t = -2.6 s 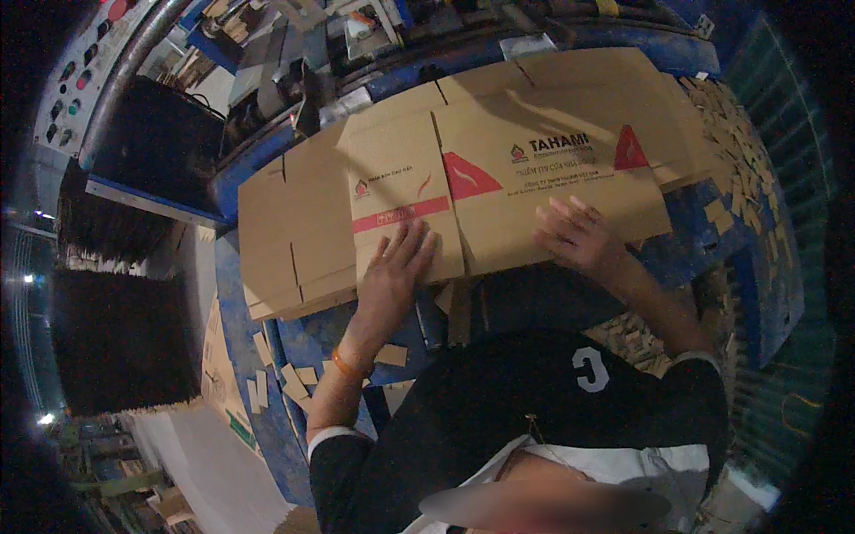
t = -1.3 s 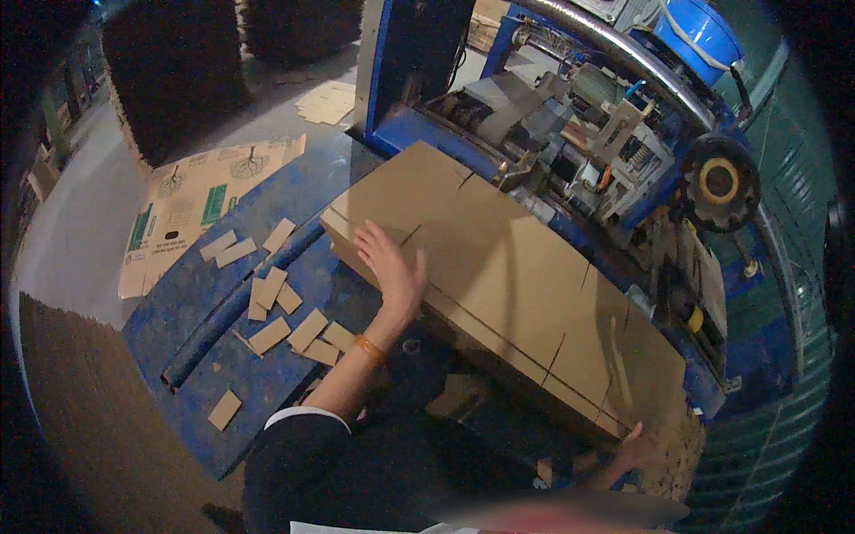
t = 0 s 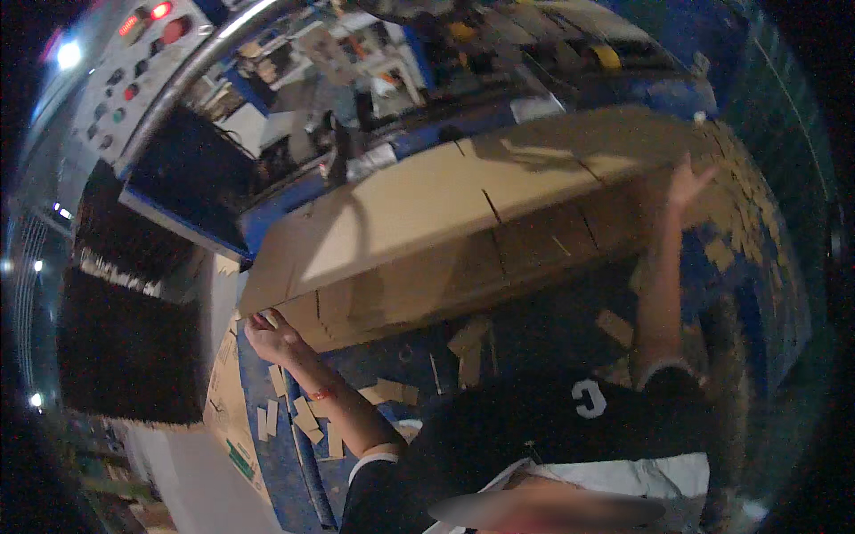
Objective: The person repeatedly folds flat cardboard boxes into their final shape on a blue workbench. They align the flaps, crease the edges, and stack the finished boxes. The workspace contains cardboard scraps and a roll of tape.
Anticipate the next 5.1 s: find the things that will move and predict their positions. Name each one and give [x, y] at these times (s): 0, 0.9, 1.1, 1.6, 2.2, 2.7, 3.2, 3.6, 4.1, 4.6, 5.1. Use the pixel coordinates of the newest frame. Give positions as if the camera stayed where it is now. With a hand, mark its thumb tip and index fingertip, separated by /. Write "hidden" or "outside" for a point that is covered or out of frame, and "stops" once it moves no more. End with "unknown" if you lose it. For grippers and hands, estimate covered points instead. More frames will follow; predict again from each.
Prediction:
TAHAMI printed cardboard box: [468, 194] [512, 235] [493, 230] [482, 230] [480, 244] [503, 236] [493, 203] [469, 125] hidden hidden hidden
TAHAMI printed cardboard box: hidden hidden hidden hidden hidden hidden [312, 269] [312, 269] [506, 209] [499, 203] [508, 239]
left hand: [246, 318]/[244, 310] [409, 314]/[420, 281] [341, 303]/[316, 285] [412, 163]/[438, 171] [240, 375]/[242, 372] [386, 314]/[371, 282] [396, 270]/[409, 233] [394, 171]/[378, 132] [283, 309]/[260, 324] [277, 311]/[261, 320] [321, 302]/[312, 290]
right hand: [677, 145]/[699, 148] [558, 303]/[543, 281] [557, 283]/[540, 262] [581, 266]/[565, 256] [555, 292]/[538, 279] [555, 290]/[542, 279] [539, 247]/[523, 233] [477, 150]/[476, 139] [633, 169]/[659, 162] [675, 162]/[705, 161] [596, 284]/[578, 270]

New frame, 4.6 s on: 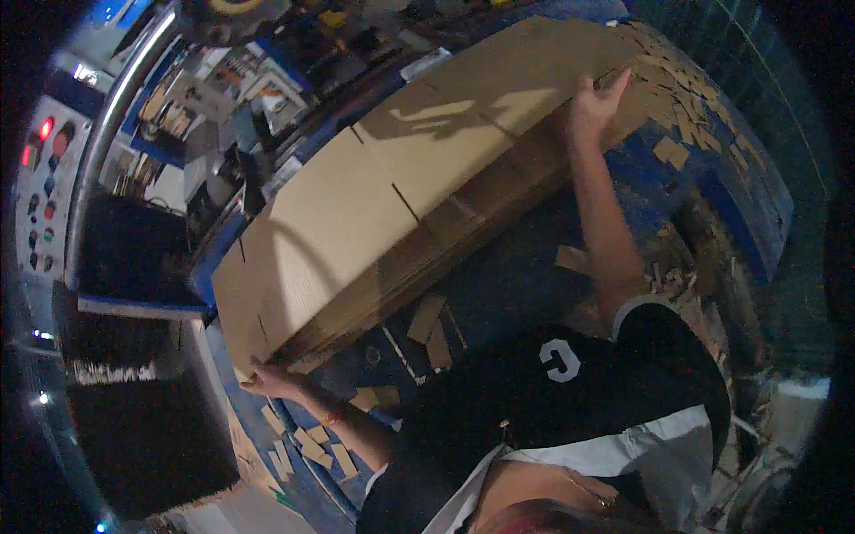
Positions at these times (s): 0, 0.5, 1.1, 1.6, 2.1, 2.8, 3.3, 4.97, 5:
TAHAMI printed cardboard box: [401, 180] [423, 212] [410, 183] [350, 115] hidden hidden hidden hidden hidden
TAHAMI printed cardboard box: hidden hidden [253, 297] [253, 297] [422, 174] [390, 179] [429, 216] hidden hidden
TAHAMI printed cardboard box: hidden hidden hidden hidden hidden hidden [260, 305] [418, 178] [421, 177]
left hand: [246, 356]/[238, 369] [277, 334]/[266, 326] [341, 284]/[333, 250] [290, 183]/[262, 162] [257, 345]/[247, 382] [231, 344]/[231, 335] [354, 328]/[348, 300] [270, 332]/[248, 351] [265, 331]/[245, 349]
right hand: [585, 74]/[619, 63] [532, 227]/[505, 220] [482, 208]/[458, 199] [382, 123]/[371, 105] [543, 108]/[577, 82] [602, 52]/[617, 45] [512, 257]/[483, 254] [608, 256]/[660, 197] [604, 201]/[645, 147]

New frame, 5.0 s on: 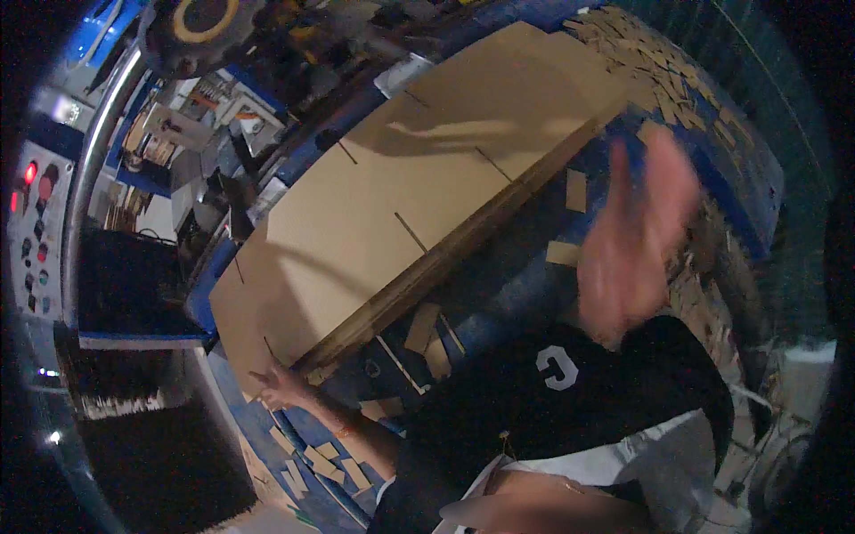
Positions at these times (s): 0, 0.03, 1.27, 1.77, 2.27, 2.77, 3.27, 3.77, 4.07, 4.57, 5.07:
TAHAMI printed cardboard box: [401, 187] [404, 186] [376, 223] [400, 220] [411, 215] [395, 212] [376, 204] [355, 177] [323, 144] hidden hidden
TAHAMI printed cardboard box: hidden hidden hidden hidden hidden hidden hidden [367, 219] [367, 219] [367, 219] [358, 237]
left hand: [270, 354]/[250, 375] [265, 354]/[246, 372] [265, 352]/[246, 347] [358, 327]/[357, 291] [266, 283]/[273, 284] [277, 271]/[280, 272] [276, 258]/[263, 250] [302, 266]/[273, 239] [280, 226]/[258, 205] [258, 310]/[227, 338] [249, 355]/[236, 386]
right hand: [590, 256]/[638, 192] [584, 198]/[621, 139] [544, 163]/[524, 131] [519, 228]/[493, 219] [502, 92]/[504, 96] [499, 93]/[506, 95] [493, 125]/[494, 93] [512, 175]/[472, 136] [450, 107]/[441, 94] [432, 107]/[428, 79] [586, 98]/[607, 82]

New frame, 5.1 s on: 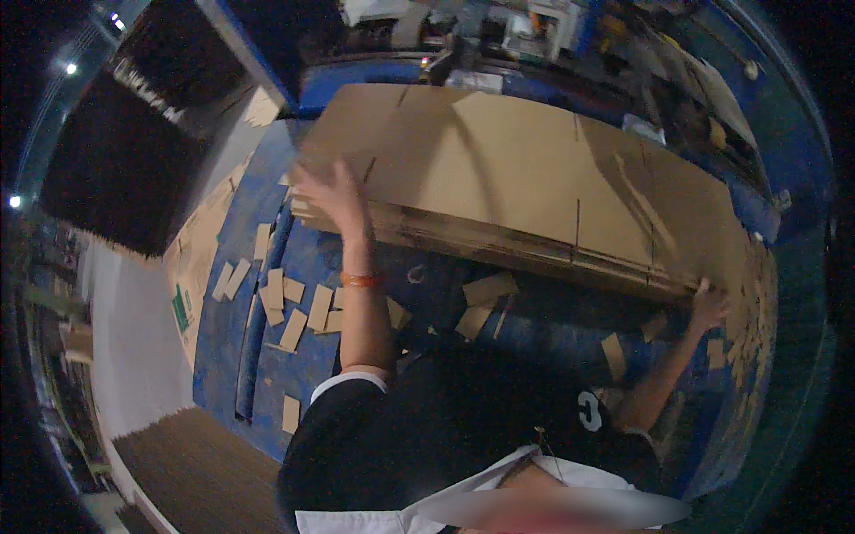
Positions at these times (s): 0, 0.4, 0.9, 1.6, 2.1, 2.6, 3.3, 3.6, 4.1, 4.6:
TAHAMI printed cardboard box: [521, 180] [570, 175] [577, 219] [582, 192] [566, 134] [566, 103] hidden hidden hidden hidden
TAHAMI printed cardboard box: hidden hidden hidden hidden [518, 215] [518, 215] [514, 163] [521, 152] [551, 199] [569, 217]
left hand: [336, 153]/[288, 162] [323, 144]/[316, 133] [443, 243]/[476, 220] [443, 209]/[473, 189] [451, 161]/[477, 133] [467, 109]/[479, 80] [387, 169]/[333, 177] [373, 123]/[308, 126] [394, 206]/[396, 190] [451, 245]/[479, 218]
right hand: [704, 281]/[723, 288] [736, 260]/[749, 263] [597, 303]/[589, 283] [602, 262]/[595, 246] [595, 218]/[595, 188] [595, 145]/[594, 136] [658, 202]/[671, 185] [689, 195]/[704, 182] [683, 298]/[701, 285] [595, 310]/[588, 286]

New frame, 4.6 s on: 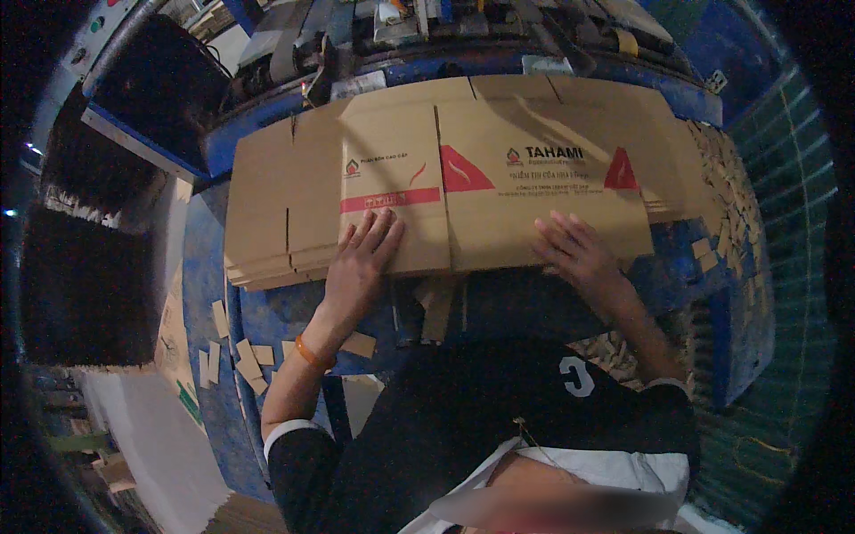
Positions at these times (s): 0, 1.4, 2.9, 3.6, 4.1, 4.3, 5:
TAHAMI printed cardboard box: [281, 194] [511, 159] [473, 109] hidden hidden hidden hidden
TAHAMI printed cardboard box: hidden hidden [453, 200] [464, 165] [475, 150] [467, 150] [480, 193]
left hand: [384, 255]/[400, 218] [257, 236]/[227, 249] [355, 152]/[366, 115] [251, 228]/[236, 234] [188, 245]/[188, 229] [223, 230]/[226, 222] [356, 254]/[368, 219]
right hand: [556, 262]/[539, 241] [641, 181]/[675, 180] [516, 158]/[502, 136] [590, 130]/[614, 120] [647, 162]/[683, 170] [670, 157]/[703, 167] [563, 256]/[548, 241]

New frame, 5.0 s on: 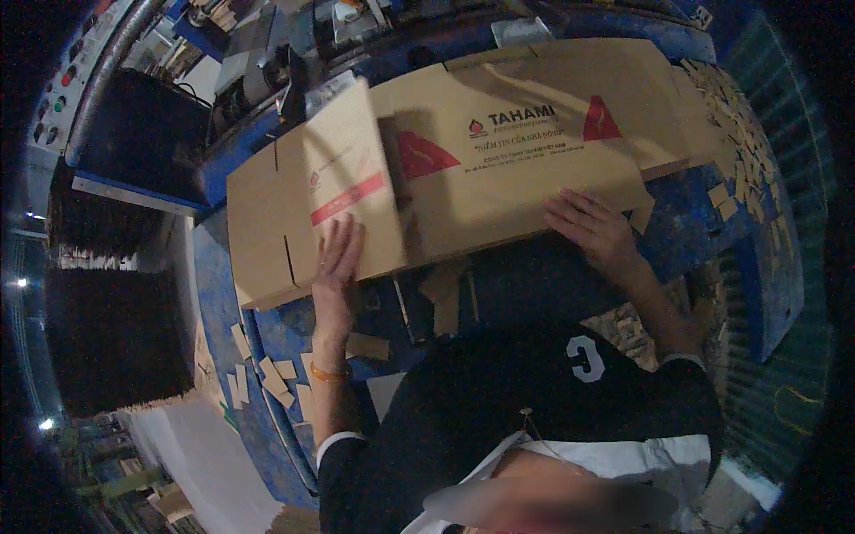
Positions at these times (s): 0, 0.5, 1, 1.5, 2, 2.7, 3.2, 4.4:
TAHAMI printed cardboard box: [474, 174] [448, 117] [423, 53] hidden hidden hidden hidden hidden
TAHAMI printed cardboard box: hidden [443, 211] [443, 211] [478, 137] [485, 129] [488, 117] [484, 148] [424, 65]
left hand: [353, 260]/[357, 223] [339, 214]/[340, 174] [333, 102]/[303, 72] [252, 261]/[238, 288] [240, 270]/[228, 274] [192, 293]/[195, 278] [240, 266]/[227, 252] [335, 109]/[310, 76]
right hand: [570, 228]/[551, 215] [544, 167]/[522, 149] [470, 58]/[465, 51] [645, 118]/[674, 113] [691, 86]/[711, 95] [720, 84]/[727, 101] [709, 101]/[728, 80] [476, 73]/[464, 58]

